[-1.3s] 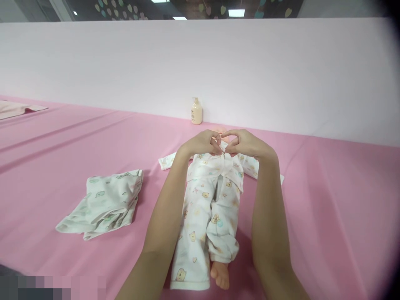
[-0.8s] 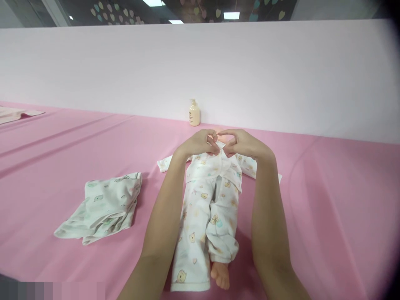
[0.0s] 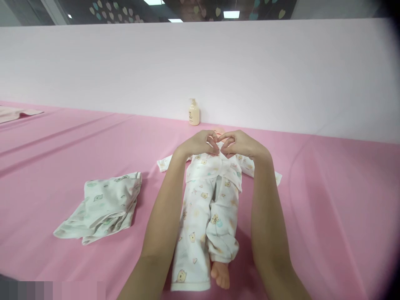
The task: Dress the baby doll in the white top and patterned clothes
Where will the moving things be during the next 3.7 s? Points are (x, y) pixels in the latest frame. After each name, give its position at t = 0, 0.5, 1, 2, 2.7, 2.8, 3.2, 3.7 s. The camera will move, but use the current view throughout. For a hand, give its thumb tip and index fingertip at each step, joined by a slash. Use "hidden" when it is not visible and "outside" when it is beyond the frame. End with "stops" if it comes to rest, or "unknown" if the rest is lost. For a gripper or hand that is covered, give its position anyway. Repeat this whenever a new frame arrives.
left hand: (218, 155)/(217, 145) (221, 154)/(219, 144) (218, 155)/(218, 144) (217, 151)/(216, 141) (216, 153)/(216, 143) (216, 153)/(216, 142) (215, 163)/(218, 152) (215, 186)/(218, 159)
right hand: (225, 154)/(216, 144) (221, 159)/(214, 148) (222, 159)/(216, 149) (221, 152)/(220, 143) (220, 149)/(223, 144) (220, 150)/(221, 148) (219, 158)/(217, 158) (215, 169)/(219, 165)

